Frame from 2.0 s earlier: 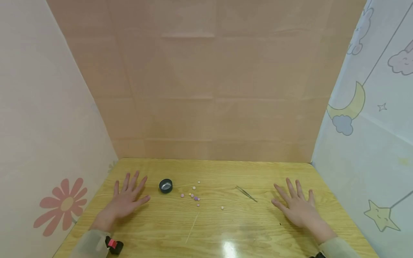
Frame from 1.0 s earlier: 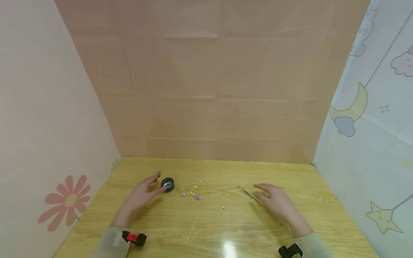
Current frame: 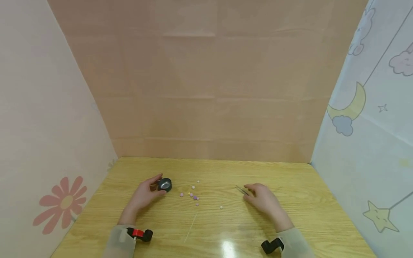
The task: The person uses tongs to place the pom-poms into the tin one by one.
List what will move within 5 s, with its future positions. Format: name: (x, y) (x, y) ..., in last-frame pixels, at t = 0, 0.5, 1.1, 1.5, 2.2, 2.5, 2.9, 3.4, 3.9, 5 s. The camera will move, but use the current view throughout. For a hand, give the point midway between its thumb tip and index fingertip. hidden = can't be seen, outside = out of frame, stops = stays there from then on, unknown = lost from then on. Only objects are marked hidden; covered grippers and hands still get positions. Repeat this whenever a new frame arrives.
metal tweezers: (245, 192) (245, 192) (245, 192) (244, 193) (243, 191) (242, 190) (239, 194) (235, 202) (233, 206) (230, 205)
right hand: (247, 193) (246, 194) (246, 195) (247, 197) (247, 195) (245, 194) (239, 198) (237, 205) (237, 211) (234, 209)

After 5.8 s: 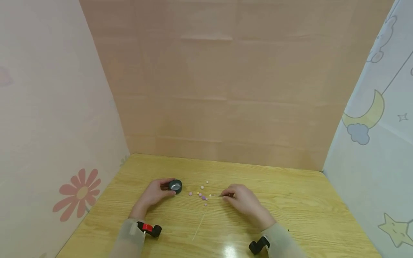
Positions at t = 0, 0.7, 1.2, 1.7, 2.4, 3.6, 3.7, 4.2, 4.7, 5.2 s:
metal tweezers: (222, 196) (200, 187) (192, 184) (186, 185) (185, 187) (200, 186) (206, 185) (221, 190) (218, 197) (217, 199)
small white pom-pom: (210, 196) (189, 184) (182, 183) (176, 184) (175, 187) hidden hidden hidden hidden hidden
right hand: (225, 199) (202, 190) (194, 189) (188, 189) (187, 191) (200, 189) (205, 188) (221, 193) (220, 201) (220, 203)

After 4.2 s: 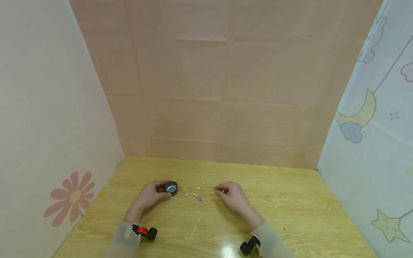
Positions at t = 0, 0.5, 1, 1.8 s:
metal tweezers: (218, 190) (215, 198) stops
right hand: (218, 193) (217, 202) stops

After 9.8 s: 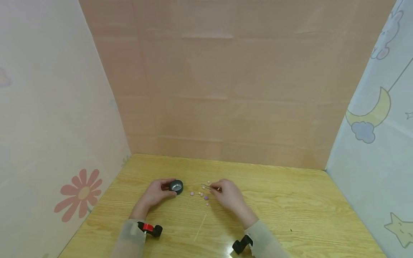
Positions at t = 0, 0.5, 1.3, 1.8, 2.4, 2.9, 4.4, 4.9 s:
metal tweezers: (212, 188) (218, 194) (218, 197) (217, 198) (217, 198) (218, 196) (217, 191) (208, 187)
purple pom-pom: (206, 197) (206, 197) (206, 197) (206, 198) (206, 199) (207, 197) (207, 190) (197, 187)
right hand: (212, 192) (220, 199) (220, 201) (219, 202) (220, 202) (221, 200) (220, 195) (210, 192)

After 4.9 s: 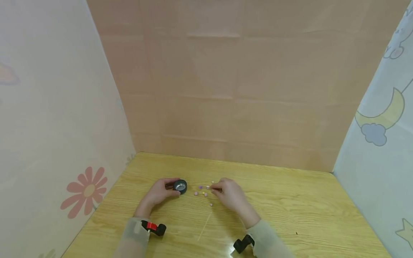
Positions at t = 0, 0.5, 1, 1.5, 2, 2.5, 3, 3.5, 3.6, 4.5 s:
metal tweezers: (212, 188) (204, 186) (200, 186) (196, 185) (193, 184) (191, 185) (191, 186) (191, 186) (192, 186) (204, 186)
purple pom-pom: (201, 187) (193, 185) (190, 185) (186, 183) (183, 185) (181, 186) stops
right hand: (214, 193) (206, 191) (202, 190) (198, 188) (194, 190) (192, 190) (192, 190) (191, 190) (191, 191) (205, 191)

